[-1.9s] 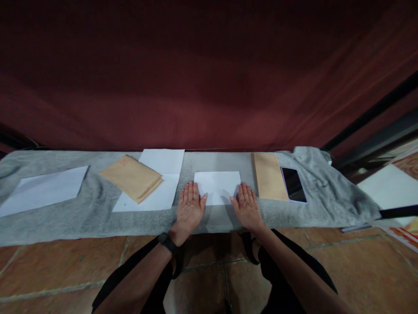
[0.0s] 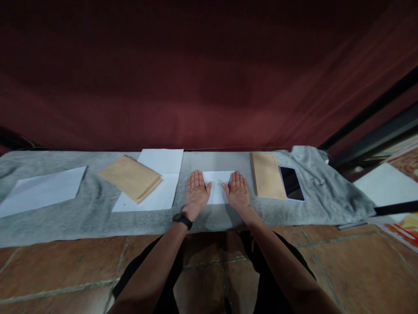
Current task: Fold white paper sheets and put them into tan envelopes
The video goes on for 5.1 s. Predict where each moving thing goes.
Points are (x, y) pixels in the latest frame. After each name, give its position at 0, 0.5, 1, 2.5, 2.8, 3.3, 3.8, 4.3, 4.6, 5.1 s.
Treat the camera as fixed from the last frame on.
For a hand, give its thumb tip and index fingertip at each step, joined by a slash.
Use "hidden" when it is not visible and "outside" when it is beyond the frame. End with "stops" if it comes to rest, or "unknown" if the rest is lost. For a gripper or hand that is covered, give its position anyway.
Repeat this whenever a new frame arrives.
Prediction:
left hand: (208, 184)/(199, 174) (204, 187)/(196, 176) (214, 197)/(211, 183) (216, 189)/(217, 176) (215, 185)/(214, 174) (212, 185)/(207, 174) (208, 187)/(201, 176) (205, 189)/(196, 177) (210, 192)/(204, 177) (217, 198)/(216, 184)
right hand: (224, 185)/(234, 174) (227, 187)/(237, 176) (218, 196)/(223, 182) (216, 185)/(217, 177) (216, 182)/(217, 174) (220, 184)/(225, 174) (227, 188)/(236, 176) (234, 191)/(240, 180) (240, 188)/(242, 184) (238, 186)/(238, 189)

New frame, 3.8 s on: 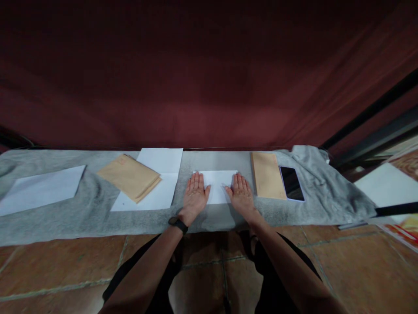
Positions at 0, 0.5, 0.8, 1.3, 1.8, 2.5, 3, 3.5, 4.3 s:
left hand: (208, 187)/(200, 175) (205, 188)/(196, 176) (209, 191)/(204, 177) (217, 197)/(216, 184) (217, 195)/(215, 182) (204, 177)/(207, 169) (220, 194)/(224, 184) (216, 188)/(217, 176) (206, 184)/(200, 173)
right hand: (227, 188)/(235, 176) (234, 191)/(240, 179) (240, 187)/(242, 183) (237, 186)/(238, 189) (232, 182)/(233, 188) (226, 206)/(216, 201) (221, 201)/(216, 201) (216, 190)/(217, 179) (219, 183)/(225, 172)

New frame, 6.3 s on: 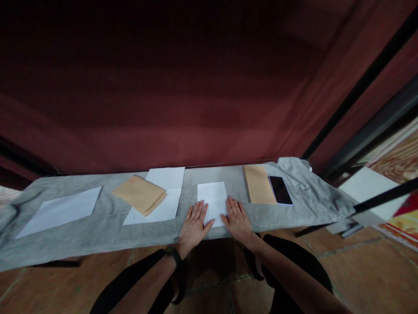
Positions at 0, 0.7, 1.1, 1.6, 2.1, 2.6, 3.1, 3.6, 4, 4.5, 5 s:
left hand: (212, 221)/(208, 205) (214, 227)/(212, 211) (214, 227)/(212, 210) (213, 227)/(212, 210) (213, 222)/(216, 208) (210, 216)/(209, 202) (216, 198)/(216, 188) (210, 203)/(210, 192) (204, 202)/(201, 190) (212, 226)/(211, 210) (218, 233)/(219, 216)
right hand: (222, 216)/(226, 200) (227, 218)/(229, 206) (230, 220)/(229, 207) (230, 222)/(228, 210) (217, 219)/(214, 207) (220, 221)/(223, 207) (221, 221)/(223, 208) (213, 196)/(214, 187) (222, 193)/(224, 184) (218, 228)/(221, 212) (220, 232)/(221, 216)

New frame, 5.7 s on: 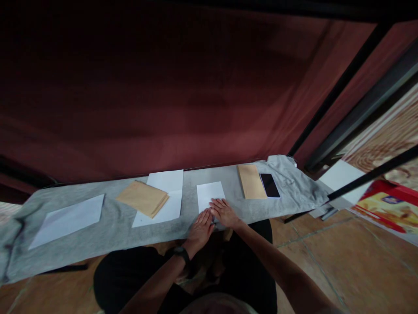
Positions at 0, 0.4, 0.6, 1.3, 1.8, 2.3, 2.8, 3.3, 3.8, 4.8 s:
left hand: (212, 225)/(213, 214) (214, 229)/(218, 216) (214, 229)/(218, 216) (212, 223)/(215, 213) (219, 217)/(220, 207) (208, 216)/(208, 203) (204, 224)/(210, 214) (206, 220)/(211, 213) (203, 223)/(208, 223) (200, 208)/(197, 201)
right hand: (213, 213)/(209, 205) (201, 199)/(199, 193) (201, 194)/(200, 187) (224, 208)/(224, 198) (225, 221)/(222, 209) (225, 221)/(222, 209) (225, 220)/(223, 209) (226, 222)/(223, 210) (230, 219)/(222, 215) (226, 205)/(225, 197)

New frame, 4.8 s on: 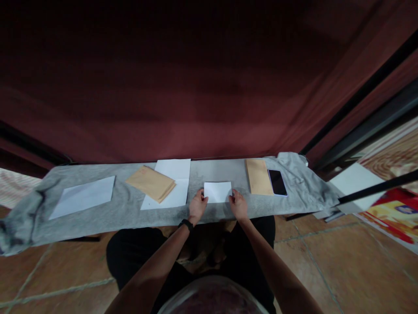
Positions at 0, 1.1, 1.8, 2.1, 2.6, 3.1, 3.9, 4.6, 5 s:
left hand: (206, 198)/(203, 191) (217, 205)/(219, 194) (212, 201)/(208, 191) (225, 198)/(224, 186) (216, 197)/(214, 186) stops
right hand: (232, 197)/(231, 190) (216, 203)/(215, 194) (224, 203)/(228, 191) (226, 203)/(228, 192) (226, 202)/(228, 191) (214, 195)/(215, 187) (222, 195)/(227, 185) (229, 195)/(230, 186) (230, 196)/(232, 187)

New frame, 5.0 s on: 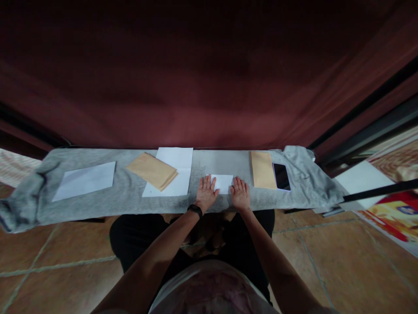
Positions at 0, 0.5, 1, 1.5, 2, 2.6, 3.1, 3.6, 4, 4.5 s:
left hand: (218, 190)/(214, 179) (216, 190)/(215, 179) (215, 189)/(213, 178) (213, 189)/(212, 179) (210, 189)/(210, 180) (217, 198)/(221, 188) (214, 200)/(211, 188) (210, 198)/(206, 187) (220, 197)/(223, 184) (216, 193)/(214, 181)
right hand: (232, 188)/(234, 179) (221, 190)/(221, 181) (221, 191)/(224, 181) (221, 190)/(227, 180) (224, 190)/(228, 181) (226, 191)/(227, 183) (223, 198)/(227, 187) (229, 198)/(233, 187) (222, 194)/(223, 184) (226, 195)/(231, 184)

